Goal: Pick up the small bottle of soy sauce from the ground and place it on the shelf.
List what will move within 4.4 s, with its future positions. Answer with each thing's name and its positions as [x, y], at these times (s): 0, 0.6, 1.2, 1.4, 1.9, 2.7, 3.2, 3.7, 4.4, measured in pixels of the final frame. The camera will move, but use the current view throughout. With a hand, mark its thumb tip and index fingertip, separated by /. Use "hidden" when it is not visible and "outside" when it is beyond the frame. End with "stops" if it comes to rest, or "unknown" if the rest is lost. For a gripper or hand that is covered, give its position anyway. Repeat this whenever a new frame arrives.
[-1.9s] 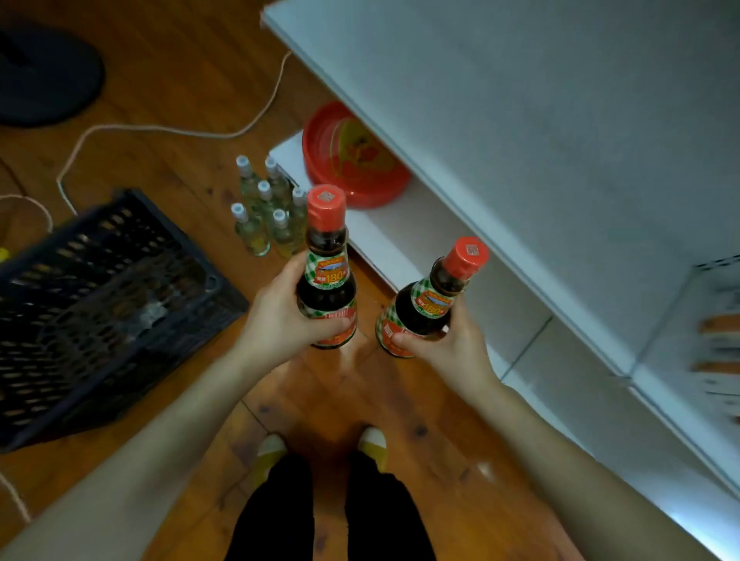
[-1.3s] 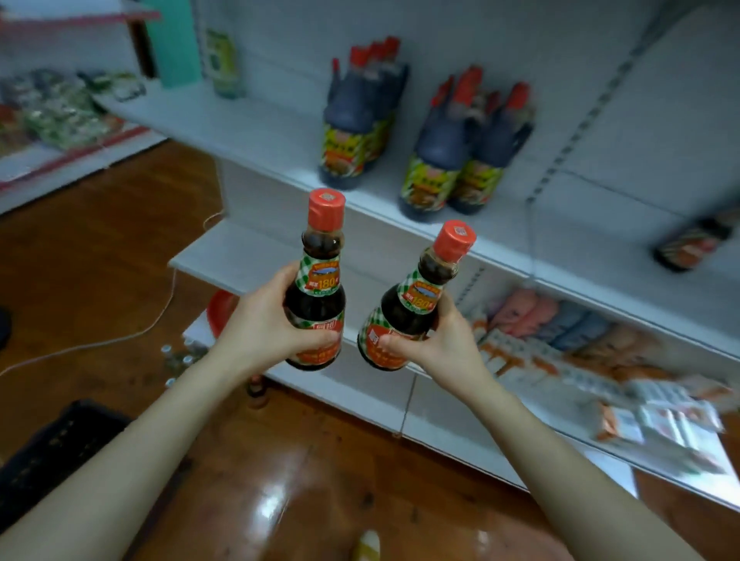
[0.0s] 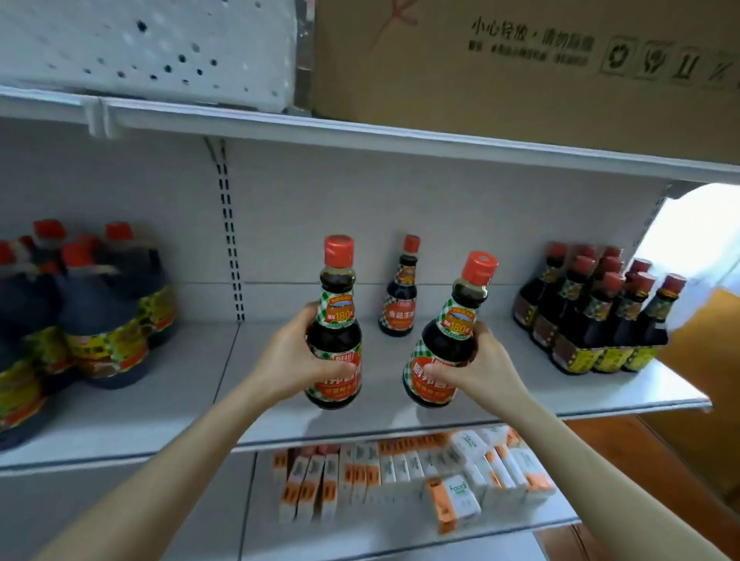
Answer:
small red-capped soy sauce bottle: [335, 333] [360, 294] [354, 292] [355, 288] [354, 286] [353, 288] [354, 289] [355, 288] [361, 286]
small red-capped soy sauce bottle: [449, 338] [430, 302] [414, 300] [414, 297] [412, 300] [410, 306] stops
left hand: [356, 367]/[340, 311] [370, 324]/[359, 289] [361, 321]/[350, 288] [364, 318]/[354, 286] [361, 316]/[348, 281] [353, 328]/[337, 289] [351, 329]/[336, 291] [356, 330]/[337, 291] [362, 328]/[341, 289]
right hand: [423, 367]/[445, 323] [413, 333]/[423, 301] [397, 330]/[409, 299] [400, 328]/[411, 299] [398, 328]/[408, 304] [397, 345]/[413, 311] [402, 351]/[410, 315] [403, 352]/[410, 327] [407, 353]/[410, 327]

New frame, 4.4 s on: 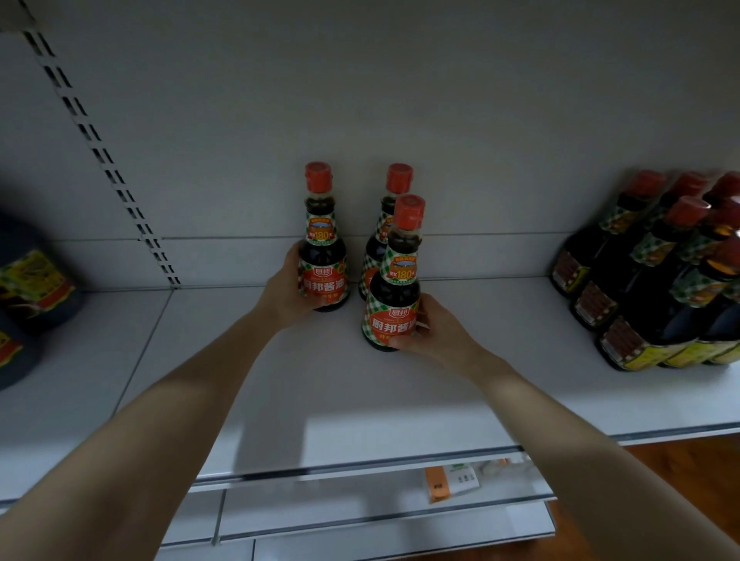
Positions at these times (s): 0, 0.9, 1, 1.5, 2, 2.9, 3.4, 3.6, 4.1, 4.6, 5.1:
small red-capped soy sauce bottle: [323, 245] [317, 245] [317, 245] [317, 245] [302, 246] stops
left hand: [331, 300]/[304, 242] [323, 300]/[298, 242] [325, 299]/[298, 241] [325, 298]/[297, 242] [237, 367]/[210, 318] unknown
right hand: [389, 341]/[398, 298] [391, 342]/[399, 298] [390, 345]/[398, 298] [392, 343]/[400, 297] [387, 375]/[400, 339] outside outside outside outside outside outside

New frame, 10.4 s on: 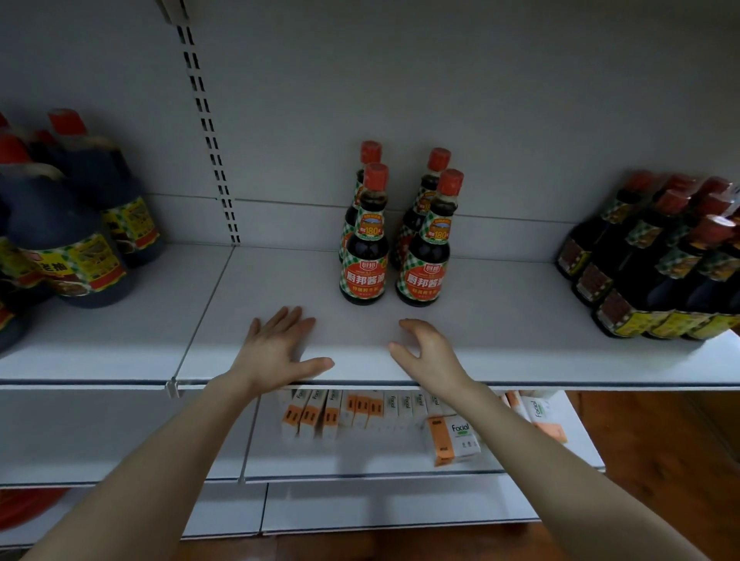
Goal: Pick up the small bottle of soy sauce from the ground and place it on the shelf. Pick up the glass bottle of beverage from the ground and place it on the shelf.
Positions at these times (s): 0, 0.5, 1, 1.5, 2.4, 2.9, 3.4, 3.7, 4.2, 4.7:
left hand: [330, 363]/[313, 314] [278, 372]/[261, 328] outside outside outside outside outside outside outside unknown
right hand: [389, 340]/[398, 316] [339, 340]/[346, 316] outside outside outside outside outside/[1, 557] outside outside outside

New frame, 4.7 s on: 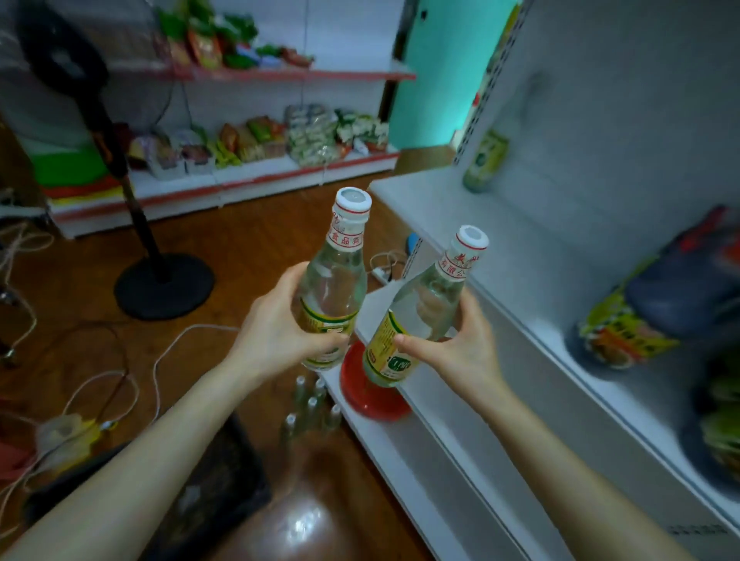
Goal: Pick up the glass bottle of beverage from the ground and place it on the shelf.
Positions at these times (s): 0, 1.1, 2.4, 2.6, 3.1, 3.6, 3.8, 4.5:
clear glass bottle with yellow label: [333, 283] [506, 156] [522, 172] stops
clear glass bottle with yellow label: [421, 310] [556, 180] [557, 195] stops
left hand: [351, 337]/[324, 258] [500, 190]/[508, 148] [497, 213]/[495, 195] [500, 209]/[497, 193] stops
right hand: [394, 342]/[427, 280] [533, 189]/[574, 158] [524, 222]/[545, 216] [527, 222]/[549, 215] [533, 221]/[554, 213] [524, 219]/[548, 213] stops

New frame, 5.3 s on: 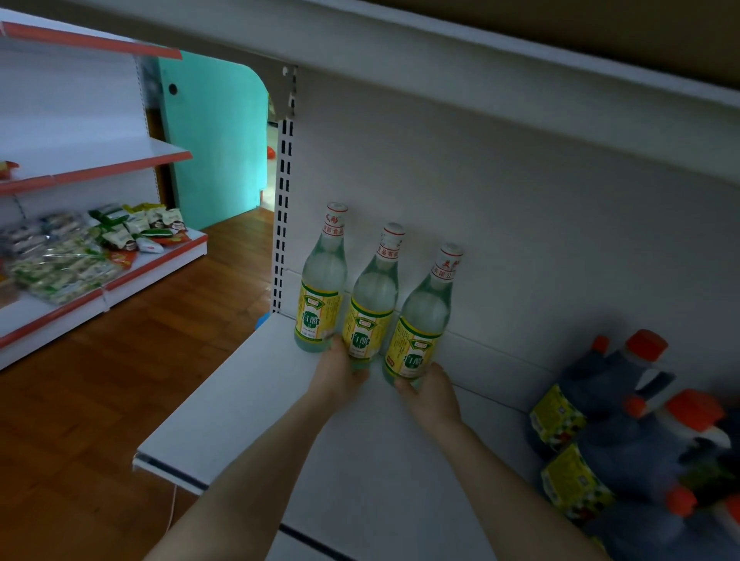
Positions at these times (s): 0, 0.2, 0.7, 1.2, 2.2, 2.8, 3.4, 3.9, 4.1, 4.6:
clear glass bottle with yellow label: hidden hidden outside outside outside outside outside outside outside [378, 521]
left hand: [366, 372]/[342, 337] [364, 381]/[338, 350] outside outside outside outside outside outside outside outside
right hand: [397, 377]/[417, 370] [414, 390]/[421, 389] [314, 517]/[315, 469] outside outside outside outside outside outside outside

